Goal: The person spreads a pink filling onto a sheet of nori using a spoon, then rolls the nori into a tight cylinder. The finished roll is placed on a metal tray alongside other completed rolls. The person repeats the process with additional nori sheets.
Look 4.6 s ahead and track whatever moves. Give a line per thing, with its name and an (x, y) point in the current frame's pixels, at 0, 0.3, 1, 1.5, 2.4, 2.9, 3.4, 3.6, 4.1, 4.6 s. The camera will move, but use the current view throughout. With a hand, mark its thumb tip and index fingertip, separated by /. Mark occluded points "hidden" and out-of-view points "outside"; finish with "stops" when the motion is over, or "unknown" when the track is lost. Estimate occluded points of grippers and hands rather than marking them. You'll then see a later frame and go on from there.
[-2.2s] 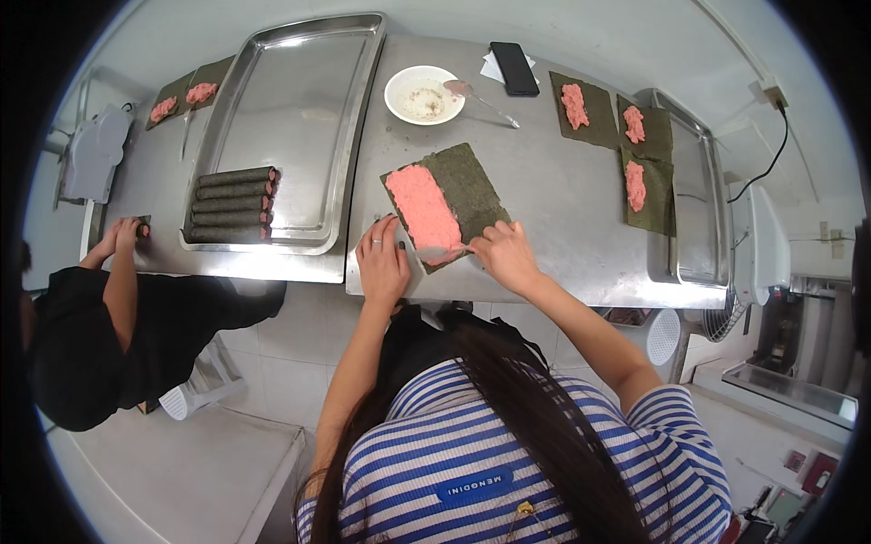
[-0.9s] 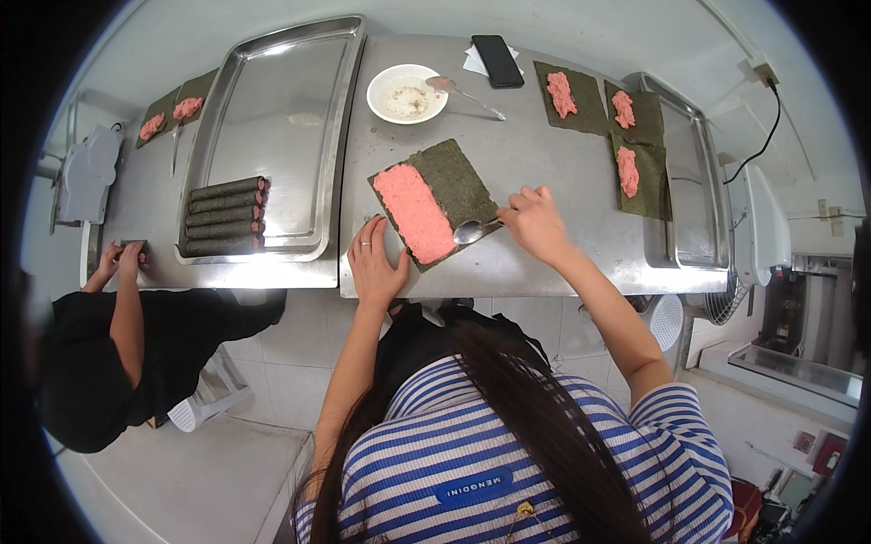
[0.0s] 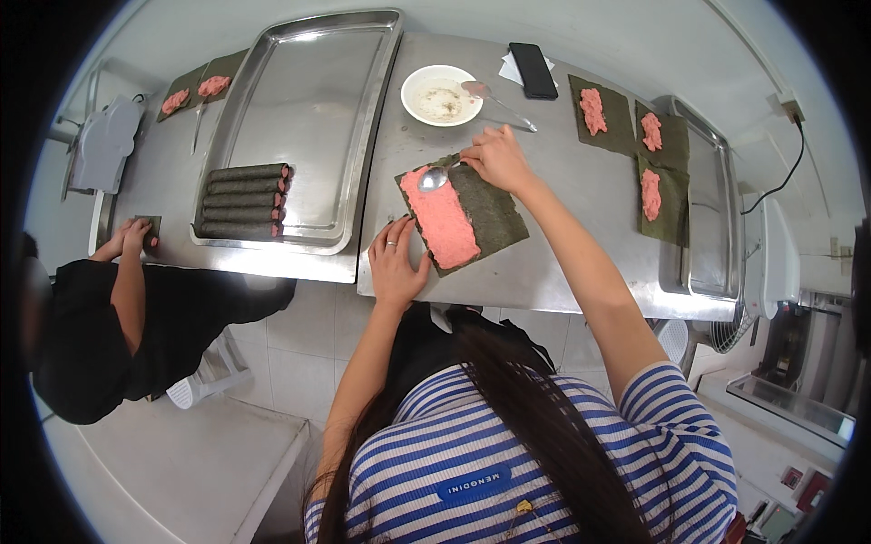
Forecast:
metal spoon: (452, 167) (453, 157) (453, 158) (471, 148) (504, 243) (471, 202) (470, 180) (466, 187) (472, 205) (483, 229)
right hand: (466, 163)/(464, 159) (468, 154)/(466, 151) (469, 156)/(471, 157) (484, 146)/(492, 150) (523, 234)/(527, 245) (500, 216)/(490, 205) (498, 201)/(489, 190) (492, 203)/(483, 191) (504, 222)/(492, 208) (513, 253)/(502, 235)

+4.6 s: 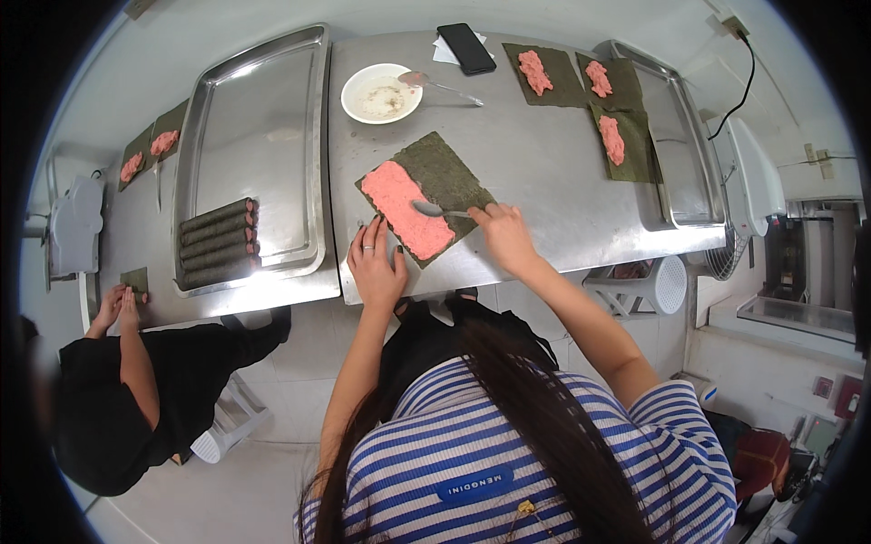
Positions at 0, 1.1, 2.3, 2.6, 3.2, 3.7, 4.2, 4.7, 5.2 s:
metal spoon: (452, 212) (445, 243) (447, 219) (413, 157) (433, 202) (402, 157) (410, 154) (423, 176) (448, 217)
right hand: (487, 227)/(472, 212) (480, 250)/(464, 237) (480, 205)/(463, 201) (451, 157)/(435, 152) (450, 193)/(441, 186) (423, 146)/(420, 142) (428, 144)/(426, 142) (444, 172)/(446, 170) (471, 215)/(471, 214)

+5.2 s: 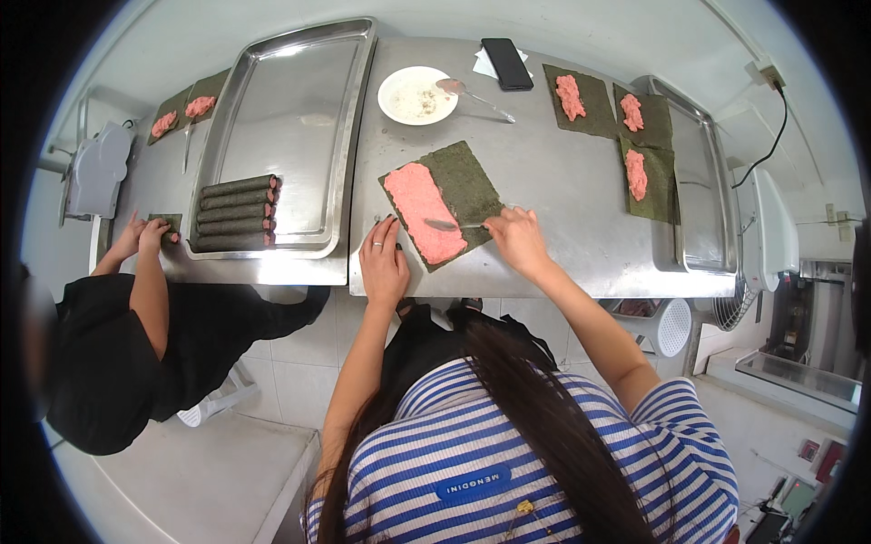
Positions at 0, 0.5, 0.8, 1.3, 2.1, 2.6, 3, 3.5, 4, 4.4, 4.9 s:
metal spoon: (465, 226) (468, 248) (467, 255) (488, 243) (496, 241) (478, 203) (454, 153) (471, 118) stops
right hand: (488, 228)/(489, 226) (488, 255)/(488, 249) (486, 262)/(487, 254) (509, 248)/(503, 241) (515, 244)/(513, 238) (499, 206)/(497, 198) (474, 154)/(474, 150) (490, 130)/(484, 140) (454, 277)/(445, 270) (446, 287)/(442, 278) (441, 271)/(445, 262)

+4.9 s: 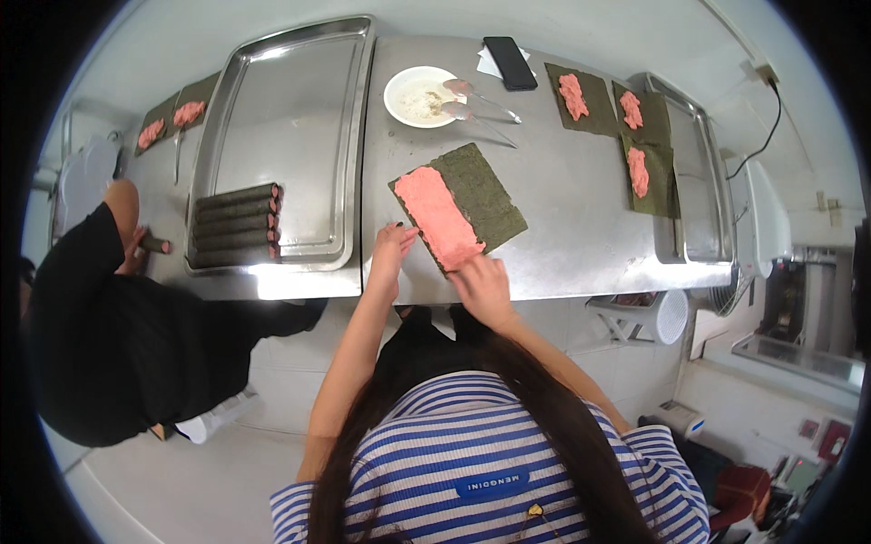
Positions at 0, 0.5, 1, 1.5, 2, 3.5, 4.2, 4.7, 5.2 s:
metal spoon: (480, 124) (479, 119) (459, 187) (457, 166) (437, 184) (456, 180) (449, 150) (453, 204) (483, 245)
left hand: (402, 225)/(402, 221) (409, 253)/(409, 221) (411, 255)/(412, 221) (415, 256)/(416, 222) (415, 256)/(416, 223) (408, 250)/(409, 221) stops
right hand: (455, 277)/(459, 267) (487, 131)/(486, 119) (476, 202)/(474, 186) (474, 177)/(467, 164) (453, 197)/(454, 188) (471, 184)/(469, 182) (462, 153)/(458, 150) (473, 208)/(468, 208) (505, 253)/(493, 245)

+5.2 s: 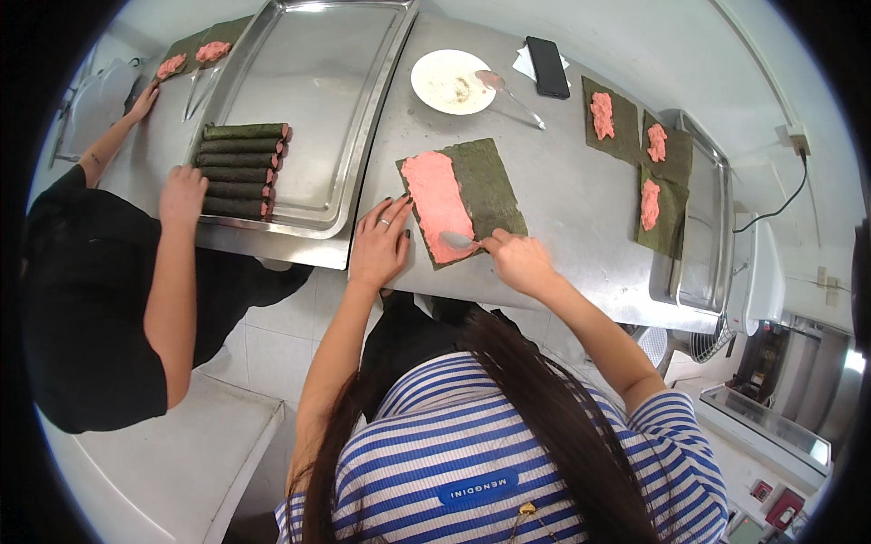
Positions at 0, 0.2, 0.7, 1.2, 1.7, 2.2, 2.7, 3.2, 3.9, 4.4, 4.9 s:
metal spoon: (479, 245) (474, 258) (485, 256) (480, 252) (498, 246) (464, 207) (441, 155) (457, 145) (437, 166) (479, 175) (463, 160)
left hand: (403, 235)/(409, 204) (413, 241)/(409, 204) (424, 249)/(408, 202) unknown
right hand: (499, 256)/(489, 246) (494, 274)/(485, 264) (498, 268)/(500, 262) (496, 265)/(493, 255) (516, 253)/(510, 245) (486, 209)/(473, 203) (458, 158)/(452, 155) (472, 153)/(473, 148) (456, 164)/(451, 164) (495, 180)/(490, 184) (473, 166)/(471, 169)

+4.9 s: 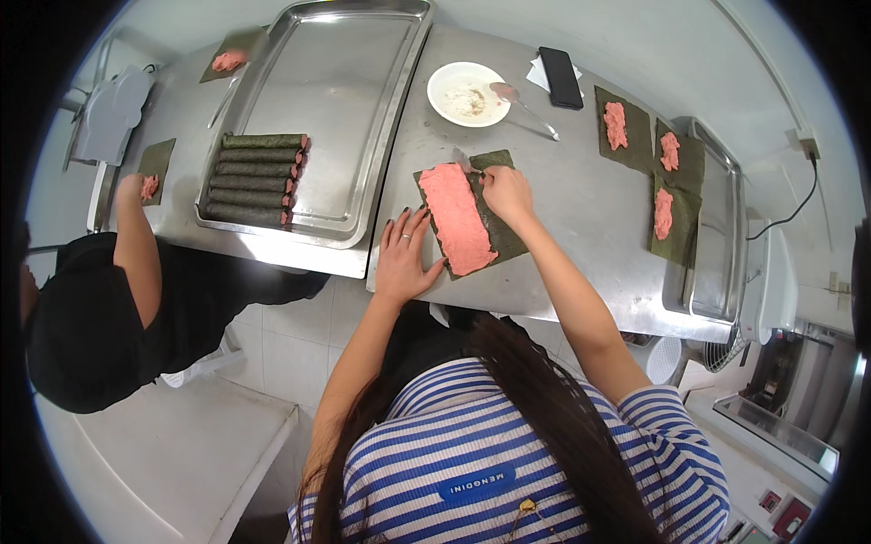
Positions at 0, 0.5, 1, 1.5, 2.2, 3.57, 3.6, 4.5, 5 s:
metal spoon: (479, 171) (480, 180) (477, 180) (458, 180) (458, 179) (507, 128) (508, 129) (522, 135) (522, 135)
right hand: (488, 177)/(487, 180) (495, 187)/(491, 183) (493, 190)/(491, 187) (471, 193)/(470, 188) (468, 194)/(468, 186) (514, 138)/(504, 135) (513, 138)/(504, 134) (466, 287)/(462, 277) (455, 285)/(457, 274)

